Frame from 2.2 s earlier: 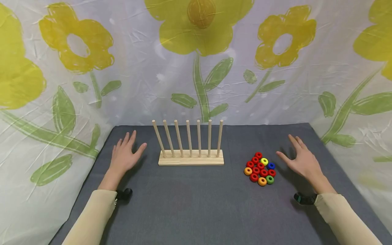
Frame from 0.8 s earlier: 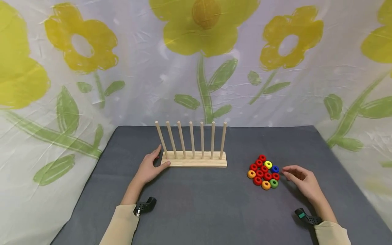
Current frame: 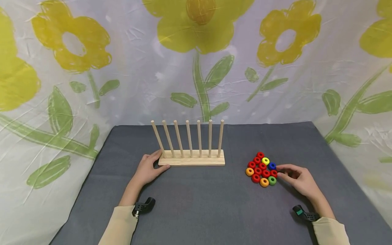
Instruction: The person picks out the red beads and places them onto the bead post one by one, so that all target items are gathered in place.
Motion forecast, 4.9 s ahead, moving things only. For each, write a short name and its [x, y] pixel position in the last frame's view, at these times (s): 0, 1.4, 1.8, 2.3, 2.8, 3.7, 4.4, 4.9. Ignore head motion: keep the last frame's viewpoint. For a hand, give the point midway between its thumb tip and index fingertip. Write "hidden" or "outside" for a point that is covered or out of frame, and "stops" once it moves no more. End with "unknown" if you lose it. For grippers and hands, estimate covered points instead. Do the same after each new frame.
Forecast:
red ring bead: [274, 174] [274, 173] [277, 171] [279, 166] [278, 162] [282, 157] [282, 155] [277, 151]
right hand: [270, 170] [268, 172] [269, 171] [272, 166] [271, 163] [275, 158] [275, 155] [270, 151]

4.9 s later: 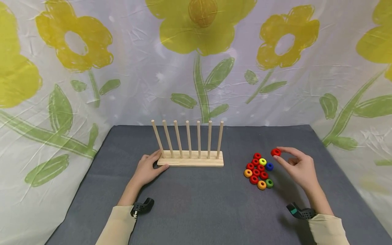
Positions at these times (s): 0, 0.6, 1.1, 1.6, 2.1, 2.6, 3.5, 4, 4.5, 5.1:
red ring bead: [276, 152] [268, 145] [261, 142] [253, 138] [243, 135] [237, 130] [226, 121] [223, 122] stops
right hand: [269, 153] [261, 145] [254, 142] [248, 139] [237, 136] [231, 131] [222, 122] [219, 122] stops

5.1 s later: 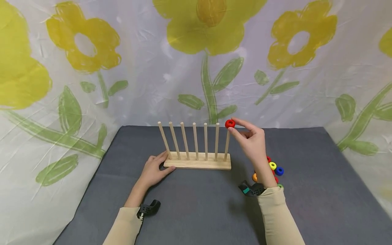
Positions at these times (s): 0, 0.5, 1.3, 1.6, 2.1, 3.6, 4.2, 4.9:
red ring bead: [230, 124] [230, 124] [230, 126] [230, 126] [230, 126] [225, 160] stops
right hand: [225, 124] [225, 125] [225, 126] [225, 126] [225, 126] [225, 129] [242, 136] [271, 152]

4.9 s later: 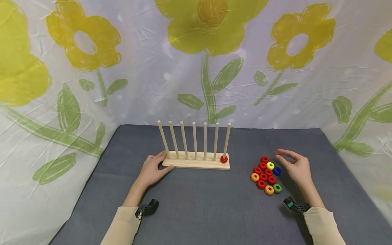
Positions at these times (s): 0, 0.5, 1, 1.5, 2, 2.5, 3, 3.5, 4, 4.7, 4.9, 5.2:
red ring bead: [265, 160] [265, 160] [265, 160] [265, 159] [266, 158] [268, 156] [270, 156] [270, 150] [269, 150] [258, 143] [253, 140] [246, 136]
right hand: [270, 152] [265, 155] [262, 159] [259, 160] [261, 158] [262, 156] [264, 155] [264, 150] [263, 149] [252, 142] [247, 139] [240, 136]

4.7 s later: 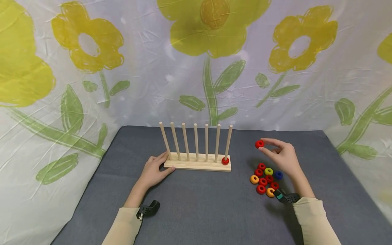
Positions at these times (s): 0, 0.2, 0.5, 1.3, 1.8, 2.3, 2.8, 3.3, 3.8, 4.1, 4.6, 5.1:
red ring bead: [260, 144] [255, 141] [247, 138] [241, 131] [244, 131] [244, 129] [242, 127] [242, 126] [238, 126] [236, 126] [232, 126] [232, 125]
right hand: [254, 144] [249, 141] [242, 138] [236, 131] [239, 131] [239, 129] [238, 128] [237, 127] [233, 127] [231, 127] [229, 127] [227, 126]

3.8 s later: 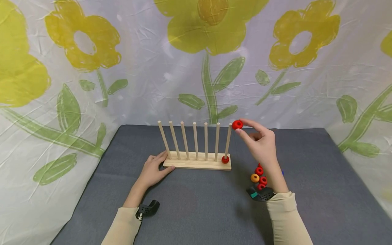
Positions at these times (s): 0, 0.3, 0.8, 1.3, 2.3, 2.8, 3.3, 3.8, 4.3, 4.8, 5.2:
red ring bead: [238, 125] [235, 124] [232, 124] [232, 123] [230, 125] [230, 126] [226, 157] stops
right hand: [232, 126] [230, 125] [228, 125] [227, 125] [225, 125] [225, 125] [225, 126] [225, 126] [232, 129] [249, 142] [264, 151]

